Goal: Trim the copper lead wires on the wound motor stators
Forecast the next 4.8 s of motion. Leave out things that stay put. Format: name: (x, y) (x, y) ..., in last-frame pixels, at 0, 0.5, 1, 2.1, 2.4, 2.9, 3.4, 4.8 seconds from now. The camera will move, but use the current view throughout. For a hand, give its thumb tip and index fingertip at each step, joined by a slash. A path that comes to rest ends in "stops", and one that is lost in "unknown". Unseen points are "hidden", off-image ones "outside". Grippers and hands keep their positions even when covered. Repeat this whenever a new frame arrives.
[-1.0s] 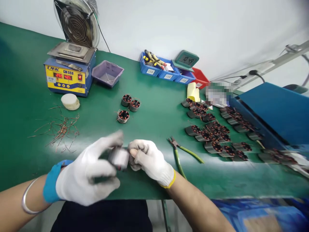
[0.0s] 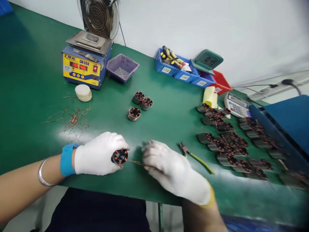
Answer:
copper-wound motor stator: (120, 157) (117, 148) (118, 156) (117, 159) (118, 159) (119, 156) (121, 156) (130, 156)
left hand: (119, 160)/(125, 155) (123, 159)/(116, 122) (119, 160)/(124, 124) (126, 144)/(121, 130) (120, 167)/(113, 157) (120, 160)/(114, 154) (123, 158)/(114, 154) (123, 170)/(129, 166)
right hand: (149, 166)/(144, 172) (126, 155)/(124, 136) (122, 157)/(120, 134) (132, 158)/(127, 154) (128, 147)/(123, 147) (140, 156)/(140, 152) (136, 161)/(132, 151) (138, 157)/(136, 158)

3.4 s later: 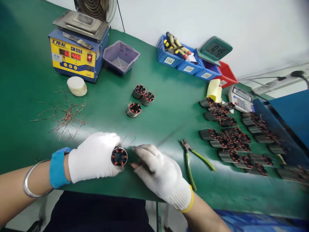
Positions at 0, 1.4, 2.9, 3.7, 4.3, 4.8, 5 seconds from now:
copper-wound motor stator: (119, 157) (130, 156) (128, 147) (120, 147) (118, 154) stops
left hand: (122, 158)/(112, 154) (121, 174)/(128, 168) (124, 140)/(121, 137) (120, 155)/(120, 153) (116, 158)/(117, 159) (124, 162)/(115, 153) (124, 160)/(114, 154)
right hand: (136, 161)/(132, 150) (138, 157)/(136, 158) (141, 150)/(138, 153) (136, 151)/(134, 146) unknown

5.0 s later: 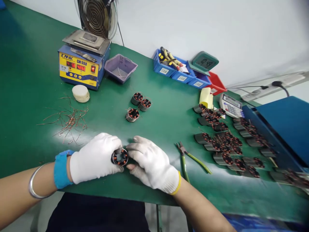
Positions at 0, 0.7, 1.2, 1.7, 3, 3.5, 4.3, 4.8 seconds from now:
copper-wound motor stator: (120, 157) (121, 158) (123, 155) (127, 148) (128, 171) (122, 174) (117, 155) (119, 160)
left hand: (124, 163)/(115, 157) (121, 160)/(116, 156) (126, 162)/(123, 140) (126, 165)/(130, 143) (132, 160)/(128, 154) (128, 175)/(132, 155) (117, 158)/(118, 156) (119, 161)/(117, 158)
right hand: (128, 166)/(126, 156) (137, 162)/(133, 150) (137, 157)/(133, 156) (141, 156)/(137, 156) unknown

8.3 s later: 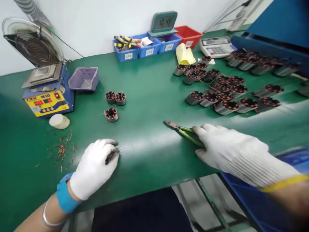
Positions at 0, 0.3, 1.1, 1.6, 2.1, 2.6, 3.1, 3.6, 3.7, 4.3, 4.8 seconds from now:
copper-wound motor stator: (111, 155) (110, 154) (109, 156) (110, 156) (106, 158) (103, 156) (108, 159) (110, 162) (107, 163) (112, 161) (110, 163)
green-handled wire cutters: (176, 132) (187, 130) (140, 171) (135, 168) (129, 166) (108, 171) (110, 176) (127, 176) (130, 177) (113, 185) (131, 173)
left hand: (114, 153)/(115, 155) (115, 152)/(116, 150) (114, 151)/(116, 151) (114, 152)/(116, 153) (108, 160)/(109, 144) (93, 164)/(103, 146) (105, 156)/(109, 160) (118, 161)/(116, 152) (118, 164)/(114, 149) (113, 156)/(114, 163) (110, 159)/(111, 155)

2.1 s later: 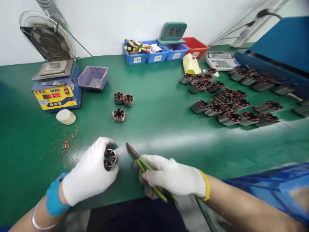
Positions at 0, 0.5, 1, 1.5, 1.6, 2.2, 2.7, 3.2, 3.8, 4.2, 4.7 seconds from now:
copper-wound motor stator: (110, 158) (108, 156) (112, 159) (114, 162) (111, 163) (116, 162) (114, 163) (110, 163) (183, 103) (185, 101) (185, 101)
green-handled wire cutters: (145, 168) (139, 168) (138, 173) (154, 173) (156, 175) (135, 184) (143, 174) (155, 152) (155, 152) (154, 150) hidden
left hand: (113, 160)/(115, 144) (100, 162)/(111, 145) (111, 156)/(114, 160) (124, 161)/(122, 152) (123, 165)/(121, 149) (120, 156)/(120, 163) (117, 159)/(118, 155) (103, 145)/(102, 135) (104, 139)/(102, 133) (114, 144)/(109, 133) (260, 208)/(244, 161)
right hand: (144, 180)/(136, 169) (147, 175)/(138, 163) (145, 183)/(133, 166) (162, 187)/(142, 166) (164, 190)/(143, 169) (136, 211)/(141, 193) (145, 185)/(141, 172) (118, 182)/(117, 159) (189, 110)/(196, 99) (152, 181)/(143, 162) outside

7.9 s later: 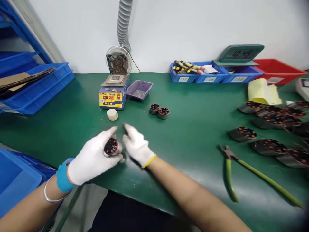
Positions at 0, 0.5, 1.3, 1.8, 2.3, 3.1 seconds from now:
copper-wound motor stator: (112, 147) (148, 153) (150, 155) (146, 158) (144, 162) (145, 163)
left hand: (118, 152)/(117, 128) (142, 159)/(149, 146) (145, 159)/(147, 156) (149, 149)/(145, 154) (145, 142)/(144, 145) (146, 169)/(147, 157)
right hand: (121, 138)/(121, 126) (157, 184)/(152, 136) (153, 169)/(149, 137) (142, 168)/(147, 137) (144, 169)/(145, 138) (174, 195)/(174, 198)

